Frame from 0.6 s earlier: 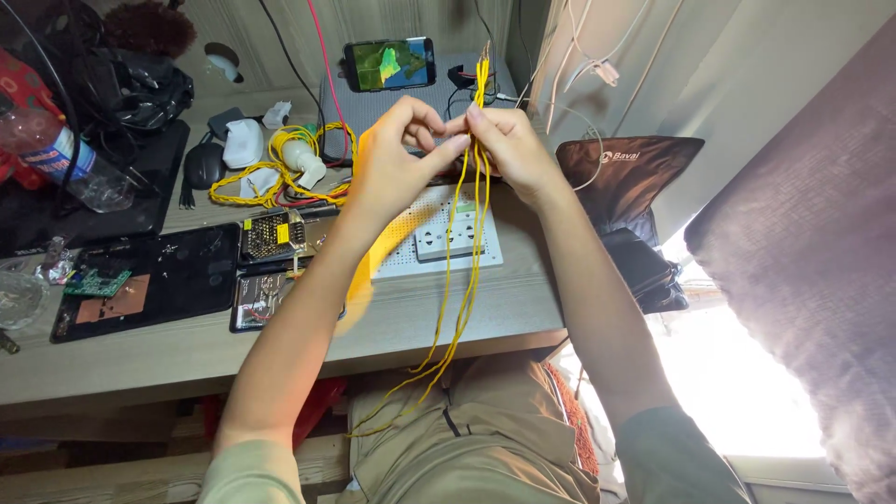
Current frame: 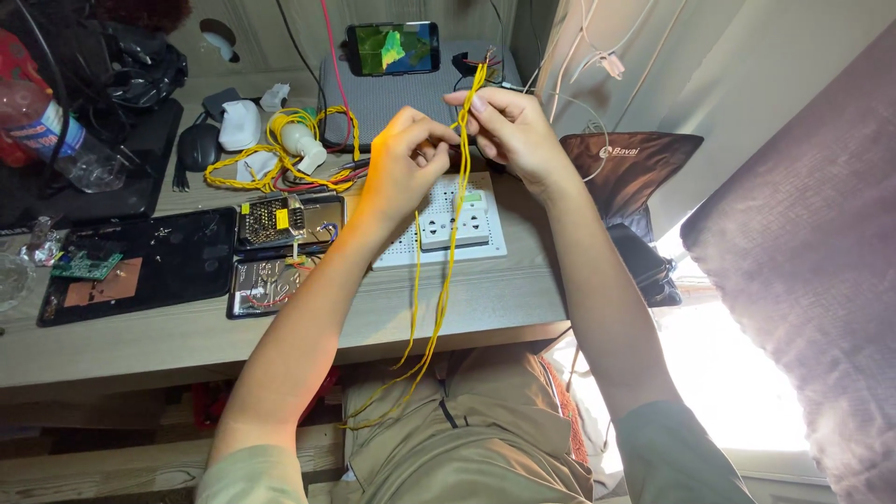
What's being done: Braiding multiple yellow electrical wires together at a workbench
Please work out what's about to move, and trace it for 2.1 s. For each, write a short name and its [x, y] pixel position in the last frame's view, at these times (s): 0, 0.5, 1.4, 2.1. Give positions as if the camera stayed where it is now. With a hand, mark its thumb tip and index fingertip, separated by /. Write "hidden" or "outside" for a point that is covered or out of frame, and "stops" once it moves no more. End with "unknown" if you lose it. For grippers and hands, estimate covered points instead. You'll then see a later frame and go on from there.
bundle of long yellow wires: [454, 241] [453, 240] [422, 243] [436, 247]
left hand: [446, 146]/[457, 144] [457, 150]/[456, 138] [442, 138]/[438, 125] [438, 141]/[451, 142]
right hand: [471, 99]/[445, 100] [462, 109]/[447, 116] [454, 119]/[454, 135] [458, 129]/[468, 145]

